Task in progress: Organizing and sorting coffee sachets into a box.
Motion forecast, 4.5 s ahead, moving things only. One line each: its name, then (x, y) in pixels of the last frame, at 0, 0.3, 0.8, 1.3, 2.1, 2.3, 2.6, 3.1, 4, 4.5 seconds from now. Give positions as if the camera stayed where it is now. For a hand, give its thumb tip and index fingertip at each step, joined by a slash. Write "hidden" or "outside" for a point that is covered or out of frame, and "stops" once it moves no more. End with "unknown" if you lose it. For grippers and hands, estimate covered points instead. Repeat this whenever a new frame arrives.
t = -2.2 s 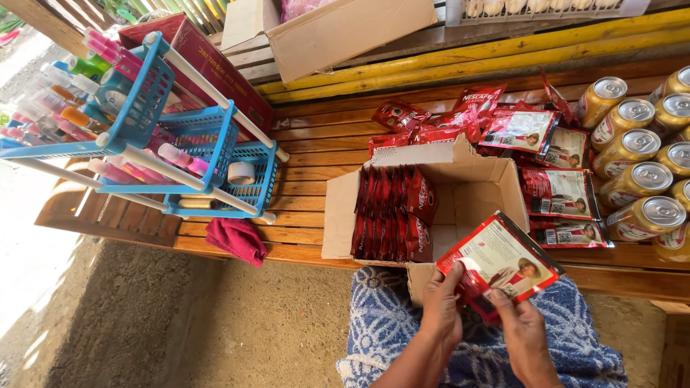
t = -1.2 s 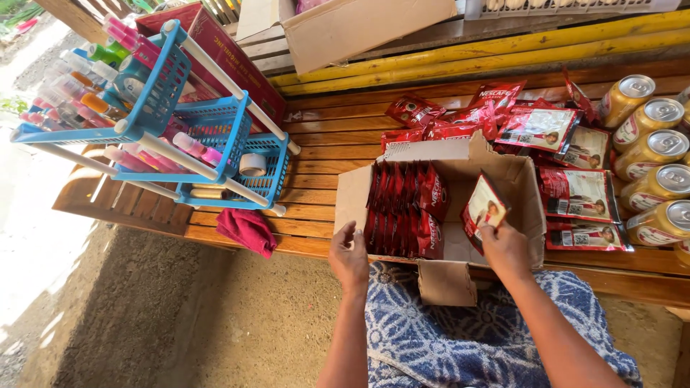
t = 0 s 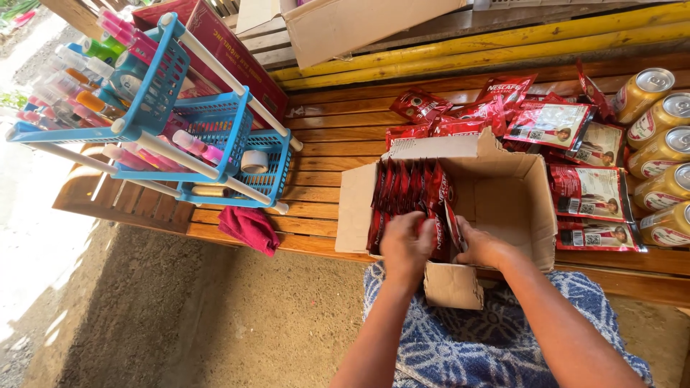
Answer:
red Nescafe coffee sachet: (451, 230) (449, 227) (439, 229) (435, 224) (441, 226) (442, 226) (439, 228) (440, 227) hidden hidden
left hand: (433, 222)/(420, 214) (452, 223)/(440, 222) (438, 232)/(432, 226) (457, 250)/(449, 241) (446, 265)/(456, 249) (448, 269)/(457, 254) (404, 230)/(396, 214) (374, 207)/(371, 203) (454, 211)/(449, 198) (451, 211)/(449, 199)
right hand: (455, 263)/(455, 216) (453, 261)/(454, 224) (449, 240)/(448, 229) (442, 248)/(447, 227) (448, 235)/(453, 221) (447, 232)/(453, 219) (448, 232)/(454, 218) (441, 225)/(450, 214) (434, 231)/(439, 220) (437, 230)/(446, 219)

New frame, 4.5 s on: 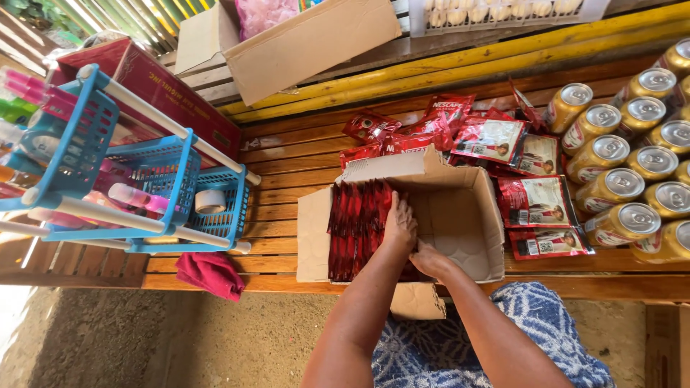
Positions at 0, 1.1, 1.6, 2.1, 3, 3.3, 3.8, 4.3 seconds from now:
red Nescafe coffee sachet: (534, 202) (539, 197) (555, 197) (498, 264) (443, 351) (435, 340) (436, 338) (445, 339)
left hand: (413, 231)/(410, 217) (432, 242)/(432, 216) (445, 285)/(441, 260) (467, 291)/(470, 273) (427, 343)/(425, 339) (419, 336)/(419, 331) (408, 327)/(415, 331) (437, 351)/(438, 345)
right hand: (403, 251)/(410, 238) (501, 219)/(527, 189) (550, 214)/(564, 203) (531, 294)/(525, 276) (468, 332)/(467, 329) (461, 339)/(452, 328) (462, 333)/(450, 322) (474, 327)/(459, 314)

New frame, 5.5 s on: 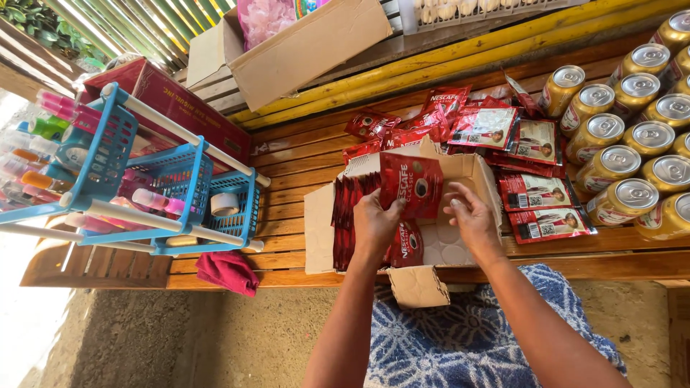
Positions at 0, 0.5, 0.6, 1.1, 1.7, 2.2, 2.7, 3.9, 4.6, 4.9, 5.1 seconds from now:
red Nescafe coffee sachet: (412, 186) (406, 188) (407, 192) (408, 199) stops
left hand: (403, 199)/(397, 193) (398, 194)/(394, 193) (400, 198)/(389, 194) (407, 208)/(402, 205) (381, 185)/(378, 184) (398, 203)/(391, 200) (396, 199)/(390, 199) (397, 193)/(389, 195) (399, 194)/(386, 195) (414, 224)/(408, 224) (439, 257)/(434, 248)
right hand: (454, 201)/(452, 183) (441, 209)/(439, 199) (438, 209)/(437, 200) (421, 215)/(426, 198) (416, 220)/(423, 199) (413, 221)/(422, 198) (414, 222)/(421, 199) (593, 240)/(590, 240) (588, 231)/(584, 233) (585, 233)/(582, 234) (594, 238)/(589, 237)

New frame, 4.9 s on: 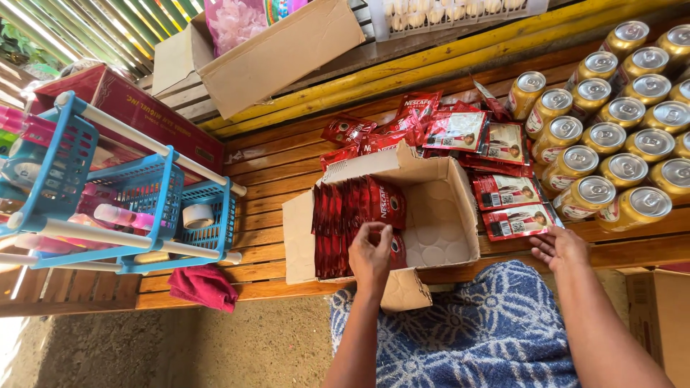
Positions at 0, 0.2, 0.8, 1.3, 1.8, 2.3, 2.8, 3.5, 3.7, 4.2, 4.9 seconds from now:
red Nescafe coffee sachet: (521, 222) (523, 223) (470, 285) (427, 281) (435, 284) (442, 281) (410, 324) (399, 219) (403, 235) (398, 243) (392, 246)
left hand: (390, 228)/(384, 228) (415, 258)/(410, 250) (466, 294)/(448, 259) (443, 297)/(437, 279) (455, 304)/(449, 288) (457, 304)/(453, 292) (390, 309)/(395, 307) (398, 223)/(389, 216) (400, 233)/(386, 225) (397, 242)/(387, 239) (388, 242)/(376, 241)
right hand: (549, 225)/(547, 226) (557, 230)/(552, 229) (463, 315)/(461, 314) (464, 298)/(457, 288) (468, 296)/(461, 287) (471, 293)/(464, 282) (438, 309)/(424, 301) (419, 213)/(415, 207) (416, 231)/(414, 228) (411, 243)/(414, 236) (405, 252)/(402, 231)

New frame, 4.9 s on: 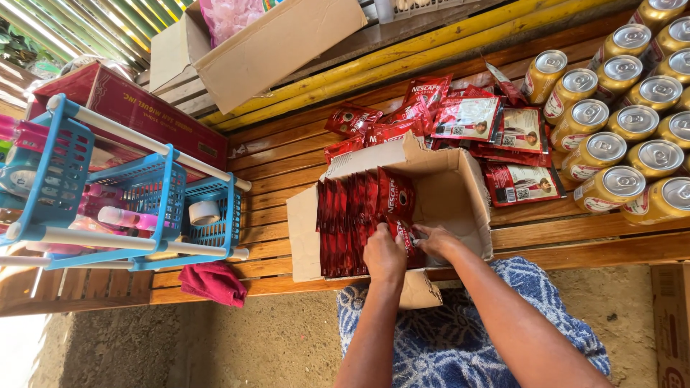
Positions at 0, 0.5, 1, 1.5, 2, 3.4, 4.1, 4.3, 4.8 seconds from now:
red Nescafe coffee sachet: (404, 239) (418, 254) hidden hidden hidden hidden (400, 245) stops
red Nescafe coffee sachet: (523, 182) (523, 182) (523, 182) (523, 182) (523, 182) (523, 182) (522, 185) (528, 198) (446, 297)
left hand: (400, 236)/(387, 235) (414, 212)/(414, 189) (411, 217)/(403, 198) (421, 234)/(415, 211) (417, 246)/(407, 214) (422, 239)/(411, 202) (429, 275)/(420, 266) (428, 275)/(420, 265) (427, 273)/(446, 266)
right hand: (417, 245)/(414, 223) (411, 239)/(411, 222) (408, 240)/(416, 220) (440, 245)/(430, 215) (441, 245)/(429, 214) (558, 208)/(550, 208) (541, 194)/(539, 193) (543, 208)/(544, 203) (458, 337)/(449, 324)

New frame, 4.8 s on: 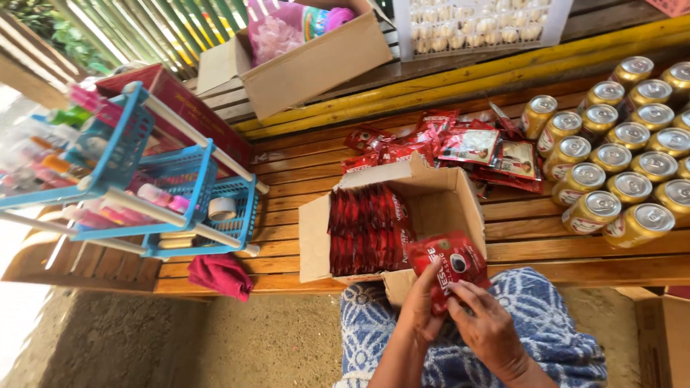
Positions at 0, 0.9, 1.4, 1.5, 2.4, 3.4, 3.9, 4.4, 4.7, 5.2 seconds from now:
red Nescafe coffee sachet: (448, 266) (440, 284) (413, 216) (411, 202) (411, 190) (412, 199) stops
left hand: (431, 260)/(447, 257) (421, 284)/(424, 280) (401, 218)/(402, 216) (398, 202)/(397, 202) (402, 200)/(397, 203) (402, 202)/(399, 183) (406, 209)/(401, 187) (408, 211)/(403, 187) (408, 210)/(404, 185) (404, 221)/(402, 186)
right hand: (457, 310)/(450, 297) (463, 251)/(454, 261) (433, 202)/(429, 207) (433, 192)/(428, 192) (429, 214)/(427, 206) (415, 220)/(416, 213) (416, 228)/(418, 208) (414, 230)/(416, 217) (415, 232)/(416, 219) (413, 229)/(419, 213)

